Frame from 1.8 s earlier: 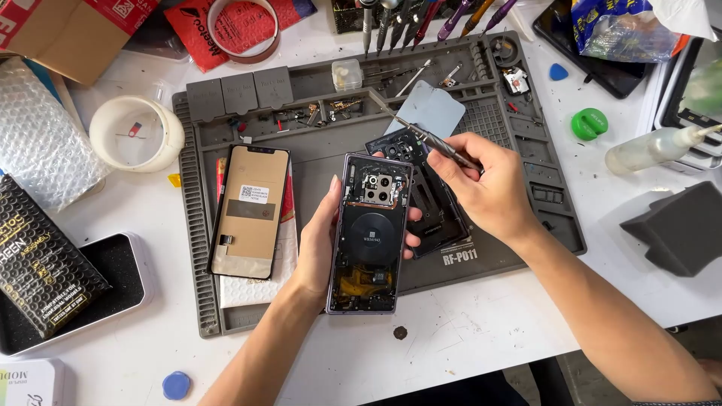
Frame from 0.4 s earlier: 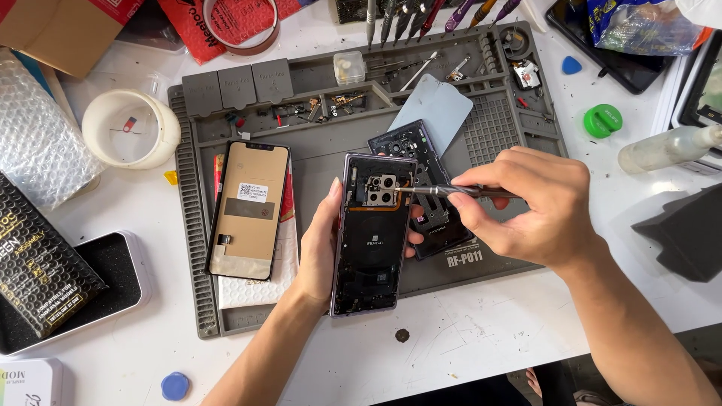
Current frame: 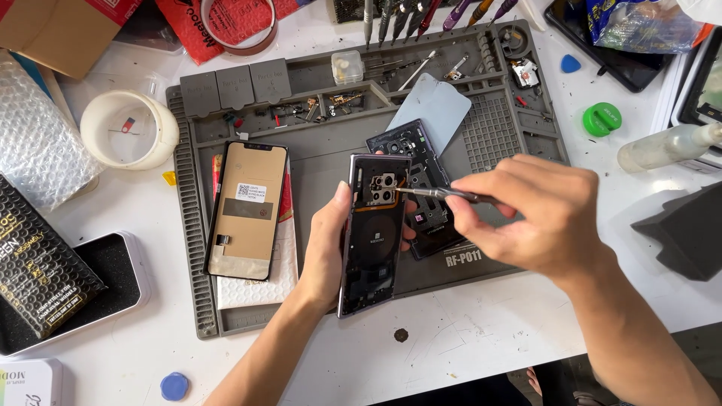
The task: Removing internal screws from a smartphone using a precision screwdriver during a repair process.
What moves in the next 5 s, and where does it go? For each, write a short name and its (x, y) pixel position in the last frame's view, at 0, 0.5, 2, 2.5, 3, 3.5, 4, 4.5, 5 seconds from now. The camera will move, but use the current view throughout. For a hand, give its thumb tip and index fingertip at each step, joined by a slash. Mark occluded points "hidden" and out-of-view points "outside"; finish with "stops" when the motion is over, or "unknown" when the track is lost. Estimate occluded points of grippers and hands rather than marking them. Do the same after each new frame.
opened smartphone with exposed internals: (373, 235) (380, 238) (376, 235) (383, 233) (385, 233) (381, 234) (381, 244) (388, 240) (386, 239)
silver precision screwdriver with black cap: (463, 195) (473, 192) (512, 157) (513, 157) (481, 174) (444, 184) (393, 178) (402, 144) (398, 139)
left hand: (347, 187)/(401, 198) (365, 187)/(400, 204) (341, 186)/(405, 186) (359, 196)/(393, 180) (370, 199)/(381, 196) (364, 196)/(367, 211) (366, 201)/(373, 205) (372, 204)/(382, 203) (368, 201)/(380, 202)
right hand: (458, 185)/(463, 198) (445, 205)/(469, 174) (501, 147)/(523, 157) (505, 146)/(525, 152) (470, 169)/(489, 169) (407, 205)/(432, 191) (370, 176)/(385, 183) (388, 155)/(418, 175) (387, 159)/(391, 166)

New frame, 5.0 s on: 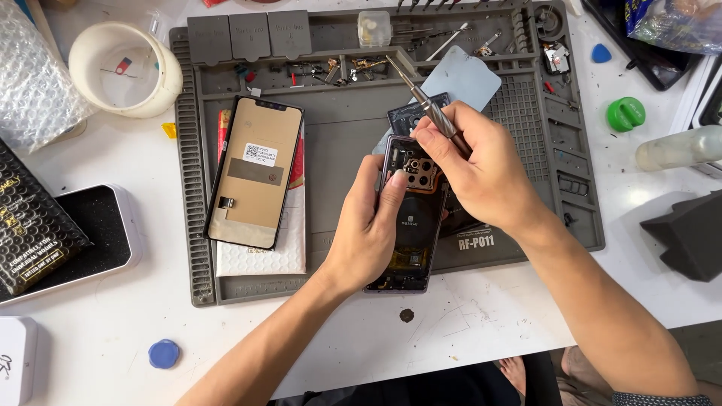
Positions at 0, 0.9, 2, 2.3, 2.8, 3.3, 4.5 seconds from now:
silver precision screwdriver with black cap: (433, 112) (465, 110) (496, 118) (502, 117) (496, 126) (511, 124) (530, 126)
left hand: (397, 175)/(406, 178) (387, 160)/(368, 198) (404, 145)/(389, 174) (422, 28)/(449, 38) outside (375, 120)/(385, 140) (427, 128)/(411, 155)
right hand: (420, 131)/(421, 141) (432, 138)/(459, 145) (453, 137)/(466, 147) (455, 136)/(472, 143) (456, 141)/(476, 149) (463, 137)/(479, 147) (483, 141)/(499, 152)

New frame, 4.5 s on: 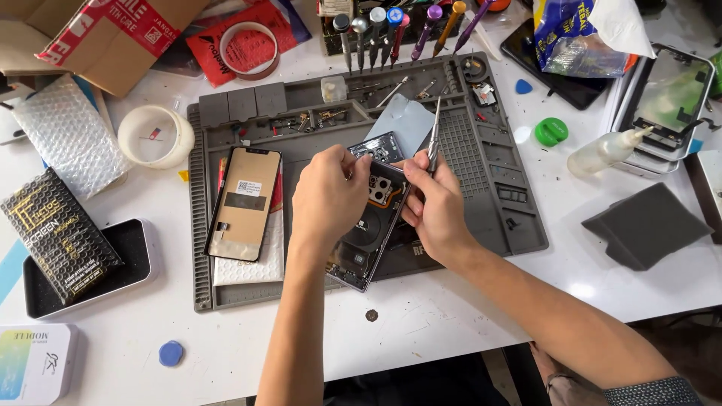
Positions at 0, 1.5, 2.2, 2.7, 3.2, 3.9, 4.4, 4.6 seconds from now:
opened smartphone with exposed internals: (367, 229) (353, 222) (339, 227) (334, 233) (335, 238) (347, 238) (348, 232) (349, 230)
silver precision screwdriver with black cap: (433, 147) (427, 133) (454, 148) (447, 160) stops
small black phone component: hidden hidden hidden hidden hidden hidden (403, 117) (425, 124)
left hand: (365, 156)/(357, 178) (320, 157)/(359, 171) (311, 164)/(379, 185) (305, 168)/(366, 188) (292, 171)/(365, 210) (306, 166)/(360, 173) (312, 171)/(384, 185) (310, 171)/(383, 190)
right hand: (409, 162)/(423, 169) (402, 157)/(416, 160) (448, 156)/(463, 161) (307, 225)/(327, 169) (321, 172)/(324, 174) (334, 157)/(337, 164) (411, 122)/(404, 112) (427, 130)/(423, 120)

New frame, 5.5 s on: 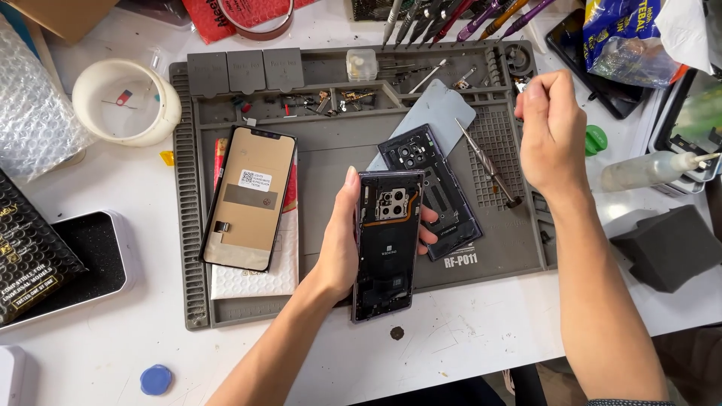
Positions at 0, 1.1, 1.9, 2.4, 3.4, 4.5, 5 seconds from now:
opened smartphone with exposed internals: (387, 246) (385, 246) (381, 248) (387, 245) (388, 260) stops
silver precision screwdriver with black cap: (487, 164) (487, 164) (482, 157) (557, 152) (463, 149) (435, 137) (415, 125)
left hand: (353, 172)/(428, 199) (353, 171)/(426, 199) (353, 173)/(423, 200) (357, 173)/(431, 199) (370, 178)/(424, 208) (377, 180)/(421, 243) (381, 178)/(421, 244)
right hand: (533, 89)/(523, 99) (501, 113)/(493, 113) (484, 176)/(488, 164) (562, 146)/(562, 115) (432, 170)/(462, 145) (412, 160)/(434, 128) (410, 147)/(407, 120)

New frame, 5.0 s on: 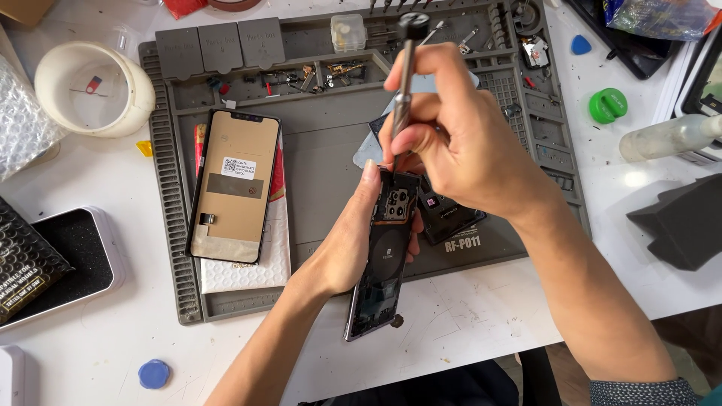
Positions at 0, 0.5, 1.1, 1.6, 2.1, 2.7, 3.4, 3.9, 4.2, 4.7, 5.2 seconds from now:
opened smartphone with exposed internals: (384, 253) (383, 253) (379, 250) (378, 249) (382, 246) (383, 245) (378, 238) stops
silver precision screwdriver with black cap: (403, 99) (425, 95) (440, 151) (429, 146) (428, 149) (442, 142) (440, 154) (447, 140) (471, 128) (542, 71) (561, 92)
left hand: (370, 161)/(418, 229) (369, 163)/(426, 182) (355, 158)/(421, 192) (363, 158)/(418, 199) (357, 154)/(424, 202) (356, 155)/(422, 166) (342, 150)/(412, 154) (339, 152)/(410, 149) (345, 151)/(414, 150) (339, 150)/(410, 148) (338, 149)/(411, 149)
right hand: (399, 124)/(393, 94) (423, 121)/(424, 95) (382, 185)/(428, 158) (395, 172)/(428, 161) (390, 165)/(421, 157) (402, 150)/(435, 143) (378, 193)/(406, 155) (411, 147)/(426, 161) (429, 134)/(441, 148) (502, 83)/(500, 92) (519, 99)/(532, 110)

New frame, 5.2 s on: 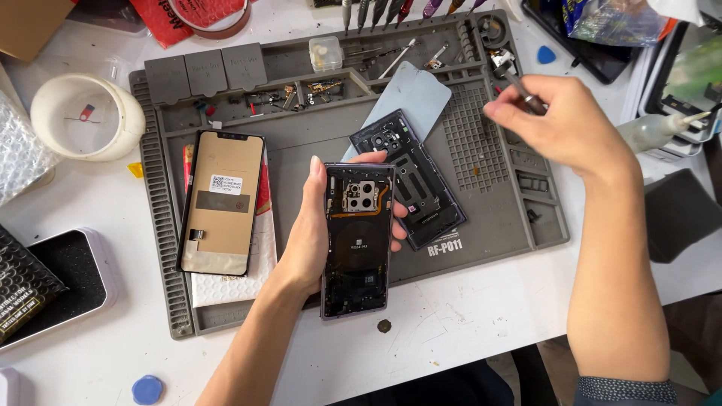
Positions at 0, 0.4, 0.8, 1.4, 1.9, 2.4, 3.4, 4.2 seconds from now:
silver precision screwdriver with black cap: (528, 99) (551, 79) (567, 83) (533, 63) (420, 134) (416, 158) (433, 159) (436, 166)
left hand: (317, 160)/(389, 158) (319, 165)/(392, 161) (310, 162)/(384, 156) (297, 156)/(370, 144) (302, 157)/(370, 147) (310, 157)/(371, 146) (316, 159)/(375, 154) (312, 165)/(379, 160)
right hand: (491, 107)/(503, 117) (490, 110)/(525, 108) (551, 83)/(541, 93) (523, 56)/(617, 0) (421, 135)/(468, 101) (403, 172)/(440, 142) (424, 172)/(441, 152) (415, 187)/(445, 153)

